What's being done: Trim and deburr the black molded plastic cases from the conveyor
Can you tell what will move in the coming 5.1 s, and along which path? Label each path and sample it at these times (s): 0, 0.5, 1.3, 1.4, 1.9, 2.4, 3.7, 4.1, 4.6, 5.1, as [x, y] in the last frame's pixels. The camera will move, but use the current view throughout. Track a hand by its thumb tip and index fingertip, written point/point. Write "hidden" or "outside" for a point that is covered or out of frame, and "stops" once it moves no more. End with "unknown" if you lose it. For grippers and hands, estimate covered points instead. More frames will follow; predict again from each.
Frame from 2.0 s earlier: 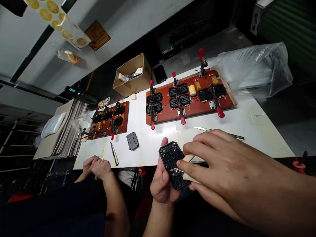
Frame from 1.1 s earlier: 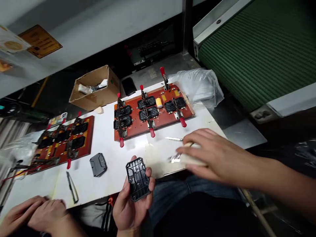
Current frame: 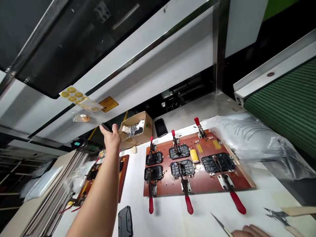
black molded plastic case: outside [155, 220] outside outside outside outside outside outside outside outside
small yellow cylinder: [195, 155] [195, 155] [195, 155] [195, 155] [195, 155] [195, 155] [195, 155] [195, 155] [195, 155] [202, 183]

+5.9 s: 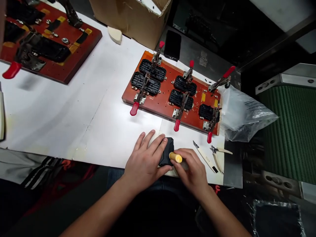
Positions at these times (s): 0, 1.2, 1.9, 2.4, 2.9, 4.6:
small yellow cylinder: [176, 157] [177, 155] [178, 143] [179, 141] [180, 165] [202, 101]
left hand: [170, 165]/[168, 140] [171, 163]/[168, 140] [171, 164]/[168, 141] [171, 164]/[168, 141] [172, 164]/[168, 141] [169, 162]/[175, 137]
right hand: [176, 159]/[174, 151] [176, 154]/[172, 150] [174, 148]/[176, 146] [177, 150]/[179, 148] [178, 158]/[175, 155] [206, 183]/[203, 183]

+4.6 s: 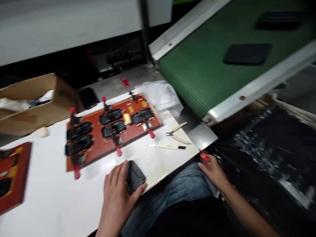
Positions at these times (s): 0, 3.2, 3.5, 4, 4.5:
black molded plastic case: [135, 176] [137, 162] [141, 162] [131, 174] [136, 178]
small clear plastic bag: hidden [154, 115] [150, 180] stops
left hand: [142, 180]/[128, 160] [139, 173]/[143, 163] [143, 174]/[147, 173] [142, 187]/[141, 182] [140, 189]/[142, 190]
right hand: [200, 162]/[201, 162] [153, 115]/[155, 120] [144, 179]/[146, 168] [156, 180]/[162, 179] [156, 179]/[158, 179]

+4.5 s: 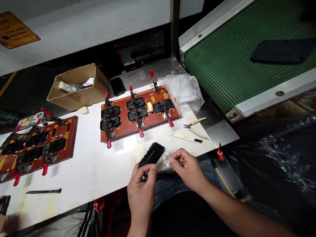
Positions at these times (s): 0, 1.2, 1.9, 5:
black molded plastic case: [152, 157] [145, 171] [153, 174] hidden
small clear plastic bag: [165, 161] [154, 139] [146, 157] hidden
black molded plastic case: [282, 51] [282, 51] [282, 51] [247, 61]
left hand: [155, 165]/[155, 167] [143, 169]/[132, 168] [143, 172]/[146, 166] [244, 64]/[276, 9]
right hand: [169, 160]/[170, 161] [163, 143]/[164, 145] [153, 160]/[154, 160] unknown

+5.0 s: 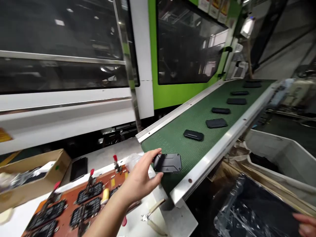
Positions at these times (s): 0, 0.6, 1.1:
black molded plastic case: [167, 163] outside outside
left hand: [159, 172]/[161, 151] outside unknown

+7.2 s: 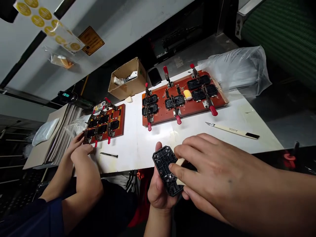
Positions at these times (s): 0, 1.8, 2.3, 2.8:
cream-handled flush cutters: [181, 170] [248, 113] stops
cream-handled craft knife: [233, 130] hidden [209, 138] [181, 163]
black molded plastic case: [168, 170] [89, 40] [178, 142] [180, 158]
left hand: [161, 177]/[159, 147] [99, 34]/[90, 35] [180, 144]/[171, 129] [183, 168]/[181, 146]

